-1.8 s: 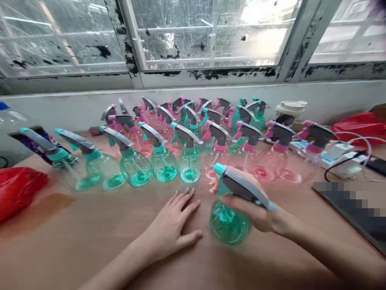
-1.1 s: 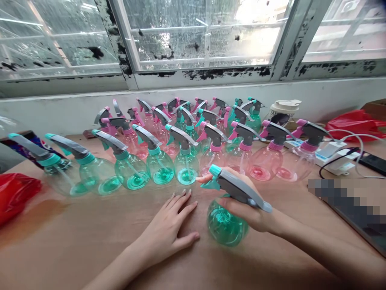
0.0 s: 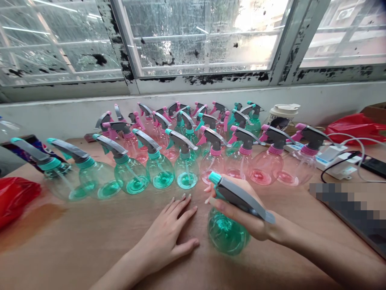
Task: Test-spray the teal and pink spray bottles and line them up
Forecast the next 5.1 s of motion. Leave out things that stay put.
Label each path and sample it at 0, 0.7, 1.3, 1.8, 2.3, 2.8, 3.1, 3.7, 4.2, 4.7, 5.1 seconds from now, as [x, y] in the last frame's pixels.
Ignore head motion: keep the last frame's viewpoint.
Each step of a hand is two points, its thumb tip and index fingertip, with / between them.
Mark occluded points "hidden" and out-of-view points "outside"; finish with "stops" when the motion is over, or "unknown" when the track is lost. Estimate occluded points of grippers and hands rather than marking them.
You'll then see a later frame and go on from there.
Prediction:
right hand: [213, 203]/[219, 209] [214, 206]/[204, 193] [213, 202]/[209, 198] [212, 203]/[208, 196] [215, 205]/[203, 193] [212, 205]/[213, 205] [213, 200]/[213, 205] [212, 205]/[203, 192] [213, 204]/[202, 188] [213, 202]/[215, 205] [214, 209]/[205, 196]

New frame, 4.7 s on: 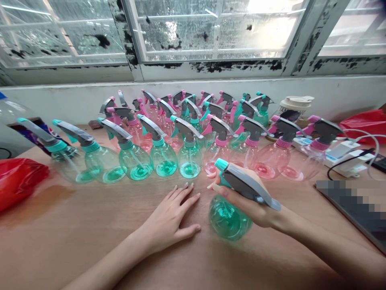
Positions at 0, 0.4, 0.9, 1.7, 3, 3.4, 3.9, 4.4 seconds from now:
teal spray bottle: [230, 206] [232, 207] [226, 213] [40, 241] hidden [41, 165] stops
pale teal spray bottle: [70, 159] [70, 159] [70, 159] [70, 159] [56, 170] [18, 202] [149, 249] [227, 230]
left hand: [198, 228]/[201, 197] [199, 227]/[201, 195] [214, 249]/[209, 198] [25, 267]/[13, 239] unknown
right hand: [217, 189]/[218, 192] [217, 196]/[209, 182] [210, 201]/[203, 181] outside [15, 140]/[39, 140] outside/[8, 165] [64, 283]/[111, 255] [213, 228]/[209, 206]

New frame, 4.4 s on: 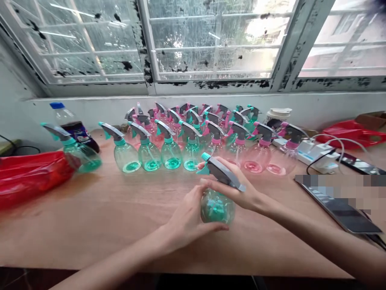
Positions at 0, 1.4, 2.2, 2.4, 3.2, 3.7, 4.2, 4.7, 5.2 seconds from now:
pale teal spray bottle: [217, 200] [211, 182] stops
left hand: [227, 228]/[215, 186] [192, 193]/[193, 182] [193, 195]/[193, 183] [193, 196]/[193, 183] [195, 199]/[193, 184] [194, 201]/[193, 184] [195, 200]/[194, 184] [193, 195]/[193, 184] [191, 193]/[193, 183]
right hand: [204, 185]/[202, 173] [208, 170]/[207, 165] [206, 170]/[192, 157] [206, 171]/[193, 161] [207, 169]/[198, 161] [204, 166]/[192, 156] [203, 167]/[195, 160] [201, 164]/[204, 165] [202, 164]/[197, 160]

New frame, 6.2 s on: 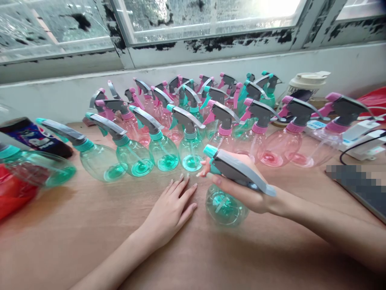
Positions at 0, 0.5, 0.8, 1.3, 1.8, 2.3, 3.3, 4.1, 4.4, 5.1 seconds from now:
pale teal spray bottle: [227, 196] [227, 196] [227, 195] [227, 196] [228, 196] [229, 196] [138, 232] [63, 185] [67, 173] [65, 163]
pale teal spray bottle: [100, 157] [100, 157] [100, 157] [100, 157] [100, 157] [100, 157] [100, 157] [100, 157] [100, 165] [99, 198]
left hand: [196, 203]/[197, 187] [195, 203]/[196, 189] [195, 204]/[196, 188] [195, 204]/[196, 188] [195, 204]/[197, 188] [195, 203]/[196, 187] [163, 242]/[138, 198] [66, 194]/[43, 183] [70, 182]/[49, 172] [37, 198]/[47, 186]
right hand: [211, 178]/[216, 183] [211, 183]/[198, 169] [212, 183]/[199, 169] [212, 183]/[198, 170] [210, 183]/[216, 186] [211, 186]/[202, 176] [70, 236]/[89, 207] [40, 133]/[58, 130] [48, 144]/[81, 136] [37, 180]/[71, 169]

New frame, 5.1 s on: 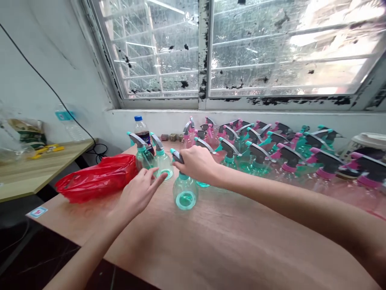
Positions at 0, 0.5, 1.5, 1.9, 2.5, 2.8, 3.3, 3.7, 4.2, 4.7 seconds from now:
pale teal spray bottle: [185, 187] [244, 223] [300, 213] [301, 214] [305, 218] stops
left hand: [166, 174]/[160, 169] [255, 245]/[242, 209] [279, 242]/[274, 210] [273, 249]/[271, 214] [273, 257]/[269, 216] [272, 255]/[271, 216] [266, 241]/[265, 211] stops
right hand: [174, 163]/[183, 162] [254, 227]/[250, 200] [310, 197]/[293, 178] [307, 197]/[293, 181] [302, 194]/[302, 192] [306, 200]/[290, 182] [308, 201]/[290, 183] [308, 204]/[289, 186] [314, 206]/[308, 197] [309, 203]/[290, 186]

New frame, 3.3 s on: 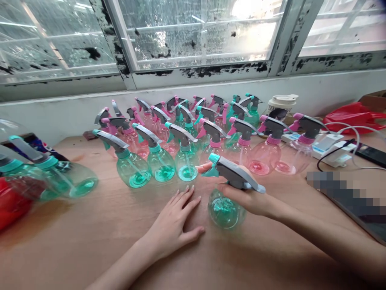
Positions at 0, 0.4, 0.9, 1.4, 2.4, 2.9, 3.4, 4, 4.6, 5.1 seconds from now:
right hand: [220, 187]/[201, 174] [220, 190]/[201, 177] [224, 192]/[216, 186] [221, 189]/[202, 176] unknown

